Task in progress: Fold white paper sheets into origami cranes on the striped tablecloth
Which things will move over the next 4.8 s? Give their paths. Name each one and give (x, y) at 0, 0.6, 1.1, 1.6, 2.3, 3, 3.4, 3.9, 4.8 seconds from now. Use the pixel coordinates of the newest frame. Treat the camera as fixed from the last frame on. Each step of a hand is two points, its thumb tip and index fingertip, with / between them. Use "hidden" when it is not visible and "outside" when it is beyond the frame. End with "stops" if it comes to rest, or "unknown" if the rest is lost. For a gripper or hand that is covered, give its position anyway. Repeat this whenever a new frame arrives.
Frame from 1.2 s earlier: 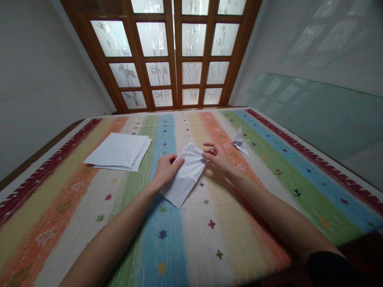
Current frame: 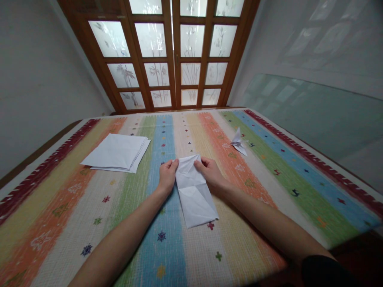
folded white paper sheet: (196, 192) (196, 194) (204, 193) (206, 187) (206, 187) (206, 187) (206, 187) (191, 169) (192, 169)
left hand: (179, 160)/(179, 167) (178, 160)/(179, 165) (192, 173)/(189, 160) (201, 194)/(191, 168) (197, 186)/(191, 168) (197, 176)/(190, 160) (177, 161)/(175, 150) (175, 164)/(173, 152) (187, 176)/(186, 161)
right hand: (193, 163)/(194, 168) (195, 160)/(202, 169) (196, 160)/(198, 166) (199, 167)/(201, 163) (206, 217)/(194, 205) (221, 237)/(206, 226) (212, 227)/(204, 224) (215, 188)/(210, 190) (181, 172)/(182, 155)

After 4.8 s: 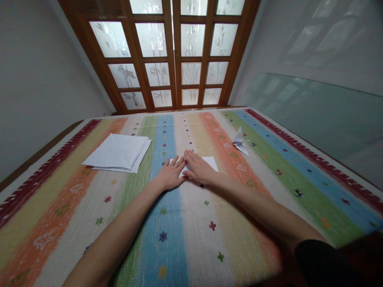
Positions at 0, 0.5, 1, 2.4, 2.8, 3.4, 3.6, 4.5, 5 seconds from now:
left hand: (188, 176)/(187, 161) (185, 176)/(181, 161) (177, 175)/(175, 162) (180, 178)/(182, 171) (196, 183)/(192, 183) (189, 181)/(186, 182) (192, 175)/(187, 179) (195, 177)/(198, 170) (198, 187)/(197, 169)
right hand: (182, 172)/(183, 155) (184, 175)/(183, 161) (198, 175)/(195, 163) (213, 179)/(211, 180) (208, 181)/(204, 182) (208, 178)/(207, 179) (207, 175)/(210, 180) (216, 171)/(220, 175) (211, 185)/(205, 181)

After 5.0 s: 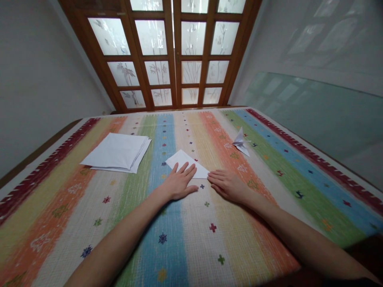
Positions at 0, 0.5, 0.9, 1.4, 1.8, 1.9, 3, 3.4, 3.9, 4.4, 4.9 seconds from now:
folded white paper sheet: (188, 165) (189, 166) (191, 164) (197, 158) (194, 173) (195, 173) (194, 170) (196, 169) (192, 163) (187, 169) (190, 163)
left hand: (198, 188)/(197, 169) (194, 183)/(194, 171) (191, 177)/(189, 178) (187, 160)/(182, 156) (181, 170)/(180, 159) (184, 172)/(186, 163) (191, 180)/(192, 164) (195, 184)/(198, 171) (192, 173)/(197, 170) (180, 154)/(175, 155) (183, 156)/(184, 160)
right hand: (211, 186)/(205, 182) (213, 182)/(213, 184) (216, 178)/(215, 179) (214, 179)/(210, 169) (211, 182)/(202, 182) (210, 183)/(202, 182) (206, 168)/(206, 165) (218, 168)/(219, 168) (219, 163)/(219, 157) (190, 171)/(188, 166) (194, 161)/(194, 162)

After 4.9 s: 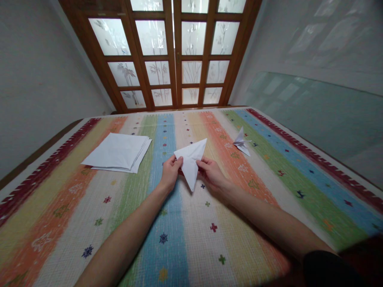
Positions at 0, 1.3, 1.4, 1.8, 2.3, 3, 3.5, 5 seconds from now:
folded white paper sheet: (190, 163) (193, 153) (195, 154) (197, 156) (199, 152) (202, 152) (187, 172) (190, 173)
left hand: (184, 156)/(184, 159) (191, 164)/(190, 163) (192, 164)/(191, 163) (195, 167)/(194, 166) (186, 159)/(187, 174) (188, 160)/(185, 174) (178, 156)/(178, 167) (202, 181)/(187, 151)
right hand: (195, 161)/(195, 162) (203, 154)/(204, 152) (206, 154)/(203, 151) (206, 157)/(202, 148) (201, 156)/(205, 156) (199, 159)/(203, 158) (190, 174)/(191, 172) (190, 173)/(195, 169)

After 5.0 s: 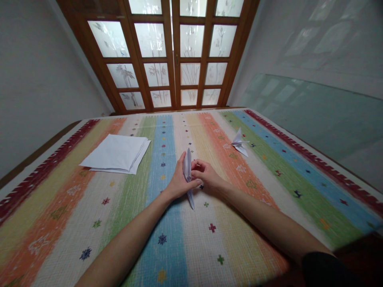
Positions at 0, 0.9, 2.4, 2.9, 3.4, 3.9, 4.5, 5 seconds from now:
folded white paper sheet: (189, 174) (192, 177) (192, 166) (189, 170) (190, 173) (189, 175) (191, 178) (192, 177)
left hand: (201, 182)/(186, 152) (191, 180)/(187, 154) (192, 180)/(194, 179) (191, 178)/(195, 176) (194, 183)/(199, 180) (189, 192)/(194, 187) (189, 181)/(189, 166) (191, 185)/(189, 166)
right hand: (189, 174)/(193, 169) (193, 174)/(194, 156) (199, 167)/(195, 164) (198, 168)/(189, 166) (191, 182)/(186, 163) (198, 181)/(187, 172) (193, 191)/(190, 169) (201, 178)/(198, 170)

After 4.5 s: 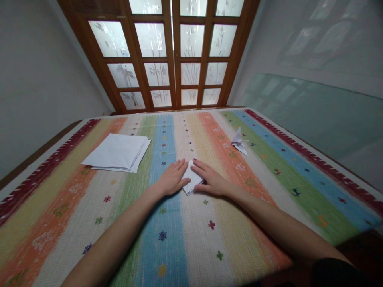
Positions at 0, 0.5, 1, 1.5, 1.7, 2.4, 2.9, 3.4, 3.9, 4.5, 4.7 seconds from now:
folded white paper sheet: (191, 177) (192, 176) (189, 187) (193, 169) (191, 161) (190, 171) (190, 175) (184, 173) (183, 167) stops
left hand: (189, 179)/(189, 164) (190, 184)/(189, 164) (190, 175)/(184, 171) (189, 163)/(189, 161) (185, 158)/(186, 160) (181, 153)/(181, 154) (183, 156)/(179, 166) (177, 153)/(173, 163) (169, 149)/(168, 162) (182, 157)/(178, 161) (182, 158)/(177, 162)
right hand: (193, 189)/(190, 168) (201, 177)/(198, 169) (193, 175)/(197, 177) (198, 161)/(199, 161) (201, 157)/(199, 158) (196, 161)/(197, 155) (194, 159)/(195, 164) (189, 177)/(193, 180) (183, 181)/(185, 181) (188, 167)/(187, 174) (189, 167)/(191, 178)

